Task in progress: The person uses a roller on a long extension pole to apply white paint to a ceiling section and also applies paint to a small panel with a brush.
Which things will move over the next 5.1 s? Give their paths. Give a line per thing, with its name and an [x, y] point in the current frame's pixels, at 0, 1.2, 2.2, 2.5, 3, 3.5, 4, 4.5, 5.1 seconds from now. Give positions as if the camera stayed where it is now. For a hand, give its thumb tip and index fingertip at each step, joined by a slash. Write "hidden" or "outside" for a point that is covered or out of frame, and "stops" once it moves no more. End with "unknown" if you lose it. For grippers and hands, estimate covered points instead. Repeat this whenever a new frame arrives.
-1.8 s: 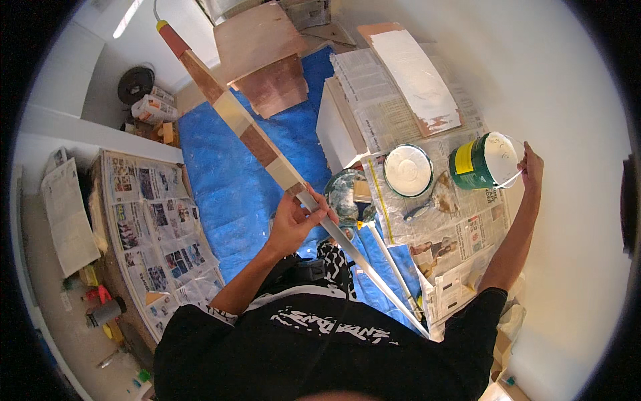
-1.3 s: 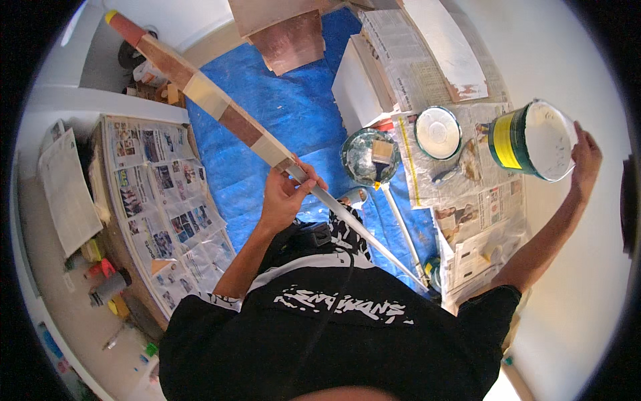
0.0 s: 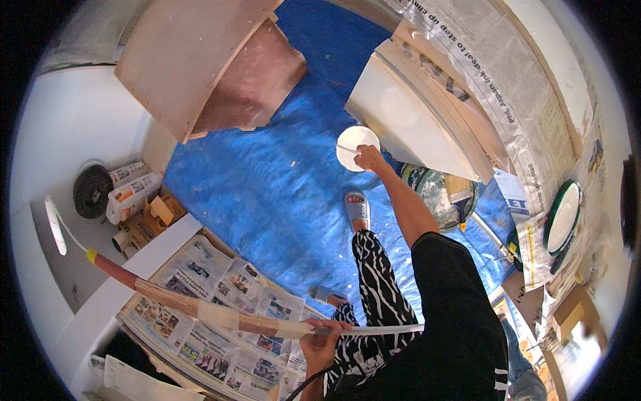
paint roller on long extension pole: [306, 330] [286, 336] [282, 328] [285, 333] [277, 336] [265, 349] [274, 363] [296, 374] [294, 331]
white-painted plywood panel: [546, 50] [497, 18] [521, 29] [530, 39] [530, 48] [551, 57] hidden [399, 393] [254, 182]
left hand: [339, 329]/[323, 322] [328, 335]/[308, 329] [329, 331]/[309, 321] [334, 336]/[312, 327] [321, 338]/[300, 328] [310, 349]/[290, 343] [312, 363]/[293, 361] [320, 376]/[307, 376] [312, 329]/[300, 325]
right hand: [356, 157]/[358, 154] [573, 88]/[568, 88] [565, 137]/[572, 107] [564, 144]/[571, 117] [542, 155]/[559, 138] [522, 162]/[515, 151] [574, 180]/[585, 142] [497, 366]/[514, 321] [285, 207]/[281, 191]

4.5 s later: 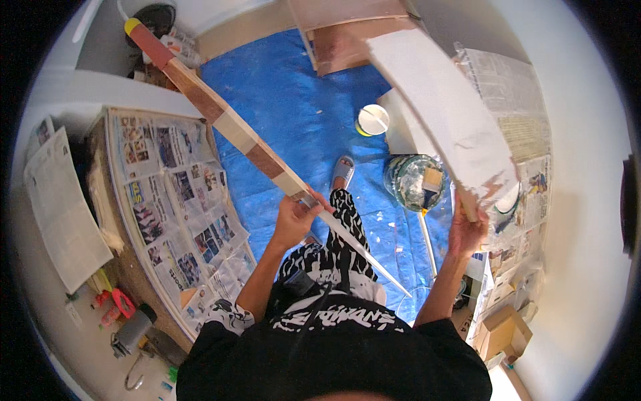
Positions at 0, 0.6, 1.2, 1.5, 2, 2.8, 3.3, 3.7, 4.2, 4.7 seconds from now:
paint roller on long extension pole: [301, 195] [285, 194] [288, 179] [292, 178] [302, 174] [367, 258] [381, 251] [388, 238] [386, 226] [385, 198]
white-painted plywood panel: [449, 112] [296, 98] [323, 103] [305, 108] stops
left hand: [322, 208]/[315, 196] [302, 200]/[294, 190] [304, 186]/[294, 177] [308, 183]/[298, 174] [316, 182]/[309, 171] [349, 291]/[354, 278] [254, 244]/[253, 236] [265, 240]/[265, 234] [270, 213]/[270, 207] [268, 187]/[268, 179]
right hand: [479, 209]/[482, 185] [312, 122]/[313, 114] [342, 134]/[345, 129] [360, 128]/[362, 126] [376, 117]/[380, 116] [354, 328]/[362, 323] [372, 309]/[377, 303] [381, 292]/[387, 286] [377, 283]/[384, 275] [380, 254]/[386, 245]

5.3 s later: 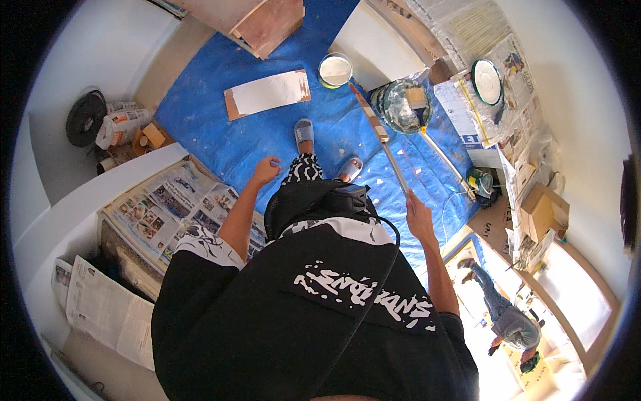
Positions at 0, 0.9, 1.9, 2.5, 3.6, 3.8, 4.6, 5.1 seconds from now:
paint roller on long extension pole: [385, 142] [329, 156] [299, 165] [294, 170] [298, 181] [299, 185] [301, 180] [307, 185]
left hand: [280, 169]/[278, 163] [252, 242]/[250, 236] [226, 220]/[224, 213] [239, 241]/[237, 234] [243, 242]/[241, 234] [243, 242]/[241, 235] [241, 246]/[239, 239] [243, 248]/[241, 241]
right hand: [408, 202]/[410, 189] [364, 206]/[364, 193] [344, 248]/[350, 240] [338, 248]/[340, 237] [343, 262]/[344, 250] [347, 267]/[346, 256] [341, 262]/[342, 251] [348, 271]/[349, 260]

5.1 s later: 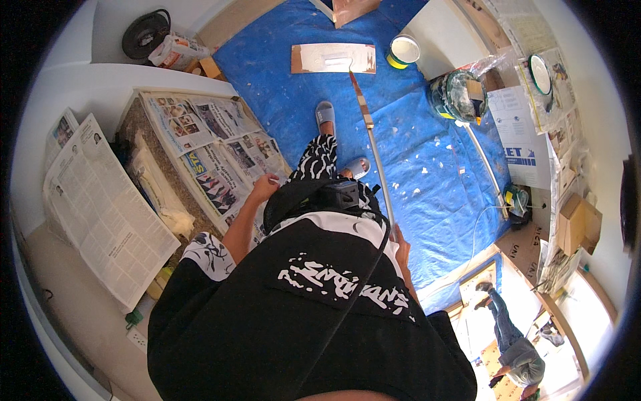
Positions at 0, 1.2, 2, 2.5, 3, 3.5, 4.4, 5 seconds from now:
paint roller on long extension pole: [371, 129] [372, 139] [365, 112] [365, 112] [366, 128] [367, 123] [364, 129] [368, 136]
right hand: [393, 236]/[397, 224] [389, 245]/[391, 235] [382, 209]/[387, 199] [380, 207]/[385, 197] [381, 228]/[386, 218] [382, 219]/[386, 209] [380, 226]/[385, 215] [387, 235]/[391, 224]

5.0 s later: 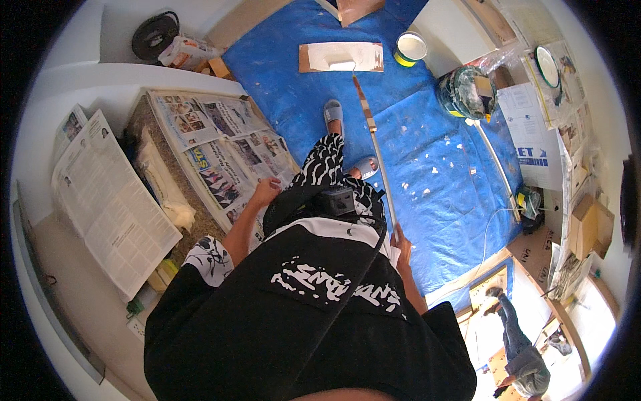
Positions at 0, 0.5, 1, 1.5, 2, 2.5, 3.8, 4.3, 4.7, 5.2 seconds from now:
paint roller on long extension pole: [373, 132] [369, 114] [368, 104] [368, 123] [367, 109] [375, 128] hidden hidden hidden hidden
left hand: [280, 189]/[278, 181] [278, 188]/[277, 181] [280, 187]/[279, 179] [276, 188]/[276, 181] [274, 185]/[272, 177] [294, 158]/[295, 152] unknown
right hand: [393, 233]/[398, 223] [393, 211]/[398, 199] [396, 206]/[400, 194] [389, 225]/[394, 213] [389, 206]/[394, 195] [394, 238]/[405, 227] [539, 260]/[554, 269] [590, 198]/[605, 209] unknown

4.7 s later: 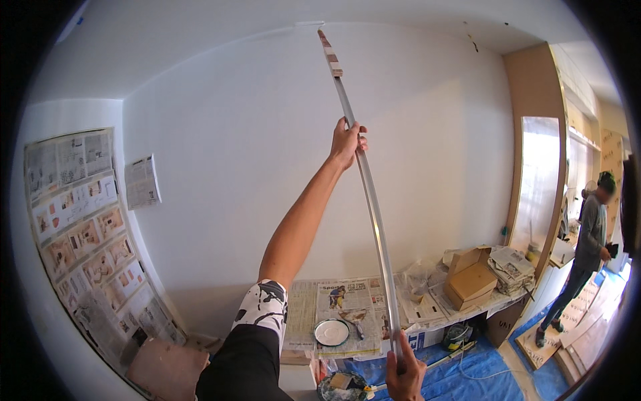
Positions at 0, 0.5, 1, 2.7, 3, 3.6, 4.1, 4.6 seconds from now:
paint roller on long extension pole: [338, 78] [343, 76] [339, 64] [341, 47] [349, 65] [370, 68] [381, 57] outside
left hand: [358, 122]/[357, 122] [360, 114]/[359, 115] [353, 98]/[352, 98] [357, 81]/[356, 83] [370, 95]/[370, 97] [386, 95]/[385, 96] [391, 87]/[390, 89] [439, 53]/[437, 60]
right hand: [391, 357]/[402, 334] [396, 331]/[408, 307] [392, 310]/[403, 286] [412, 364]/[428, 331] [420, 345]/[432, 317] [437, 313]/[446, 287] [443, 334]/[454, 307] outside

